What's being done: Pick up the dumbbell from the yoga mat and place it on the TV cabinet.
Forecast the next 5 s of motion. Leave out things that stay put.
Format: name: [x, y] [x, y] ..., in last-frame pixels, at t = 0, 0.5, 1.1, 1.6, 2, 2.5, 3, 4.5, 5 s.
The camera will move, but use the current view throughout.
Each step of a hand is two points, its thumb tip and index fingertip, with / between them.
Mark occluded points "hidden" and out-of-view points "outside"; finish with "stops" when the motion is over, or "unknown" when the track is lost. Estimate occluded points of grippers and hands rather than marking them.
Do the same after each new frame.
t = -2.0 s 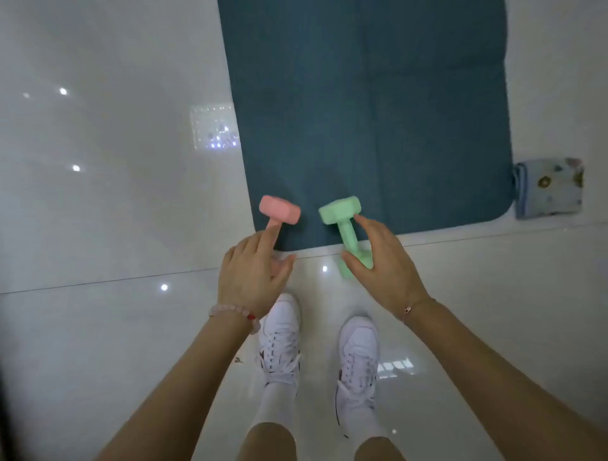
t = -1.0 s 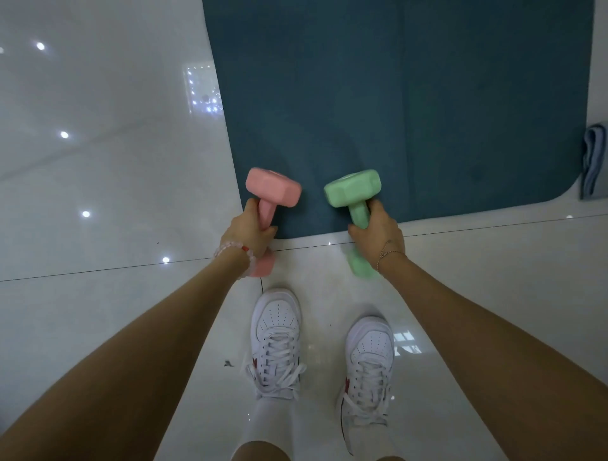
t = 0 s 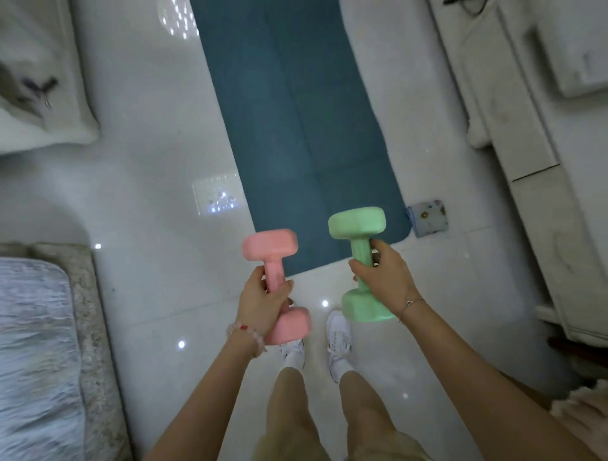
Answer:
pink dumbbell: [275, 283] [290, 300] [541, 294] outside outside outside outside outside outside
green dumbbell: [362, 259] [542, 302] outside outside outside outside outside outside outside
left hand: [288, 281]/[282, 280] [320, 328]/[312, 316] outside outside outside outside outside outside outside
right hand: [349, 259]/[356, 250] [529, 304]/[545, 288] outside outside outside outside outside outside outside

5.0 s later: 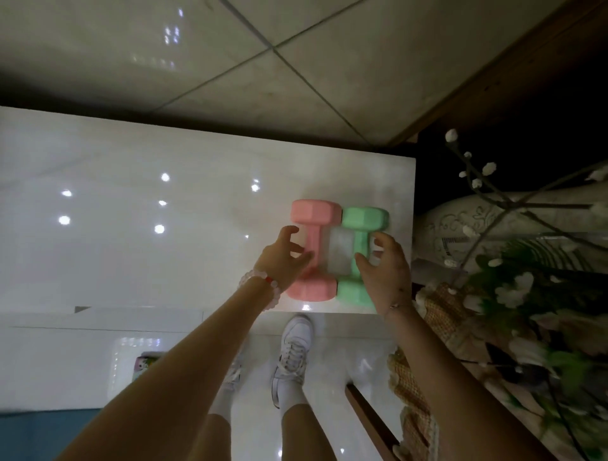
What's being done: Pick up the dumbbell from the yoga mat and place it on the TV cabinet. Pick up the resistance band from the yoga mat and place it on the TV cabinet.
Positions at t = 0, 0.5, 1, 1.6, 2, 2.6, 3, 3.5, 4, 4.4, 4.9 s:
left hand: [313, 249]/[299, 227] [3, 344]/[29, 239] unknown
right hand: [356, 253]/[371, 233] [224, 298]/[264, 186] unknown

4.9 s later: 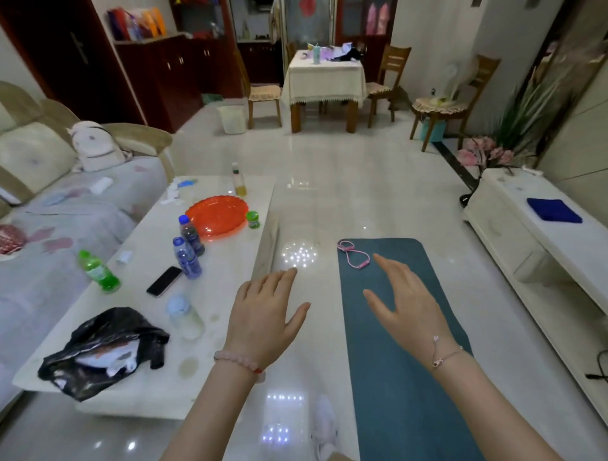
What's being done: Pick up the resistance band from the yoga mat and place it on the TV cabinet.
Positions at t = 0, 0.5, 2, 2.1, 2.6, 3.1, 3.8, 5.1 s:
left hand: [304, 300]/[291, 275] [309, 185]/[300, 178] [353, 157]/[351, 159] [353, 164]/[352, 166] [346, 219]/[345, 218] [339, 234]/[338, 235] [347, 236]/[347, 238] [353, 238]/[352, 239]
right hand: [365, 290]/[374, 254] [351, 179]/[355, 162] [368, 166]/[375, 162] [368, 173]/[375, 170] [357, 223]/[363, 222] [347, 244]/[353, 249] [360, 252]/[363, 252] [358, 259]/[363, 263]

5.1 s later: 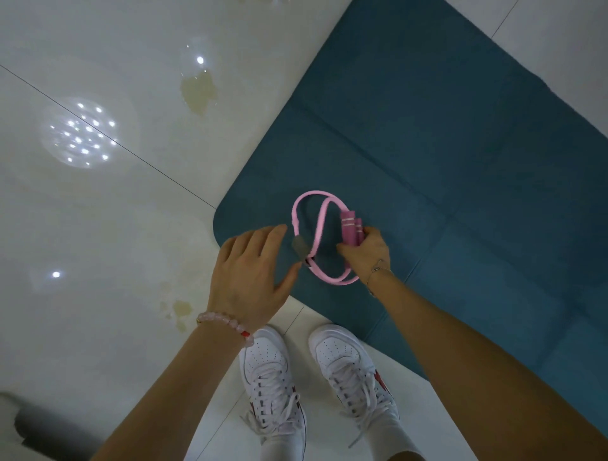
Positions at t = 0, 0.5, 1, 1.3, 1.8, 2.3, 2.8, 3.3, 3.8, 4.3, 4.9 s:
pink figure-eight resistance band: [330, 238] [418, 198] hidden hidden hidden hidden hidden hidden hidden hidden hidden
left hand: [300, 261]/[280, 238] [298, 272]/[244, 188] unknown
right hand: [338, 246]/[353, 236] [411, 216]/[447, 189] unknown

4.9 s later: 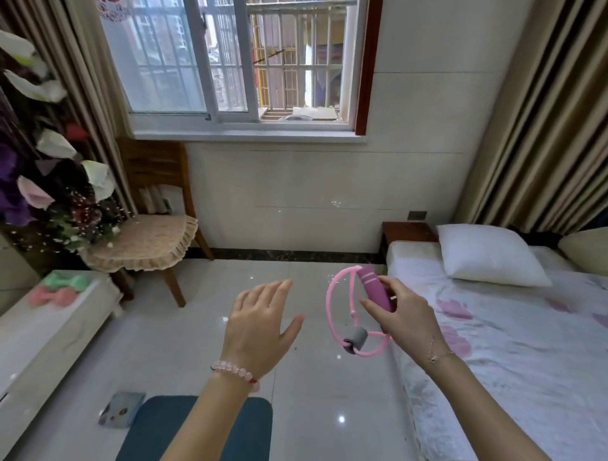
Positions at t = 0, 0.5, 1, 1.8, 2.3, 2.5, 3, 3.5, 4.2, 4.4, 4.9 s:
pink figure-eight resistance band: [360, 310] [312, 215] [257, 188] [95, 191] [36, 209] [21, 215] outside outside outside outside [3, 315]
left hand: [302, 312]/[287, 286] [276, 224]/[262, 215] [225, 199]/[209, 196] [72, 202]/[53, 206] [15, 216]/outside outside outside outside outside outside outside
right hand: [362, 300]/[370, 281] [313, 210]/[316, 201] [257, 185]/[256, 179] [97, 191]/[93, 188] [33, 208]/[33, 208] [19, 214]/[17, 214] outside outside outside [2, 315]/outside outside

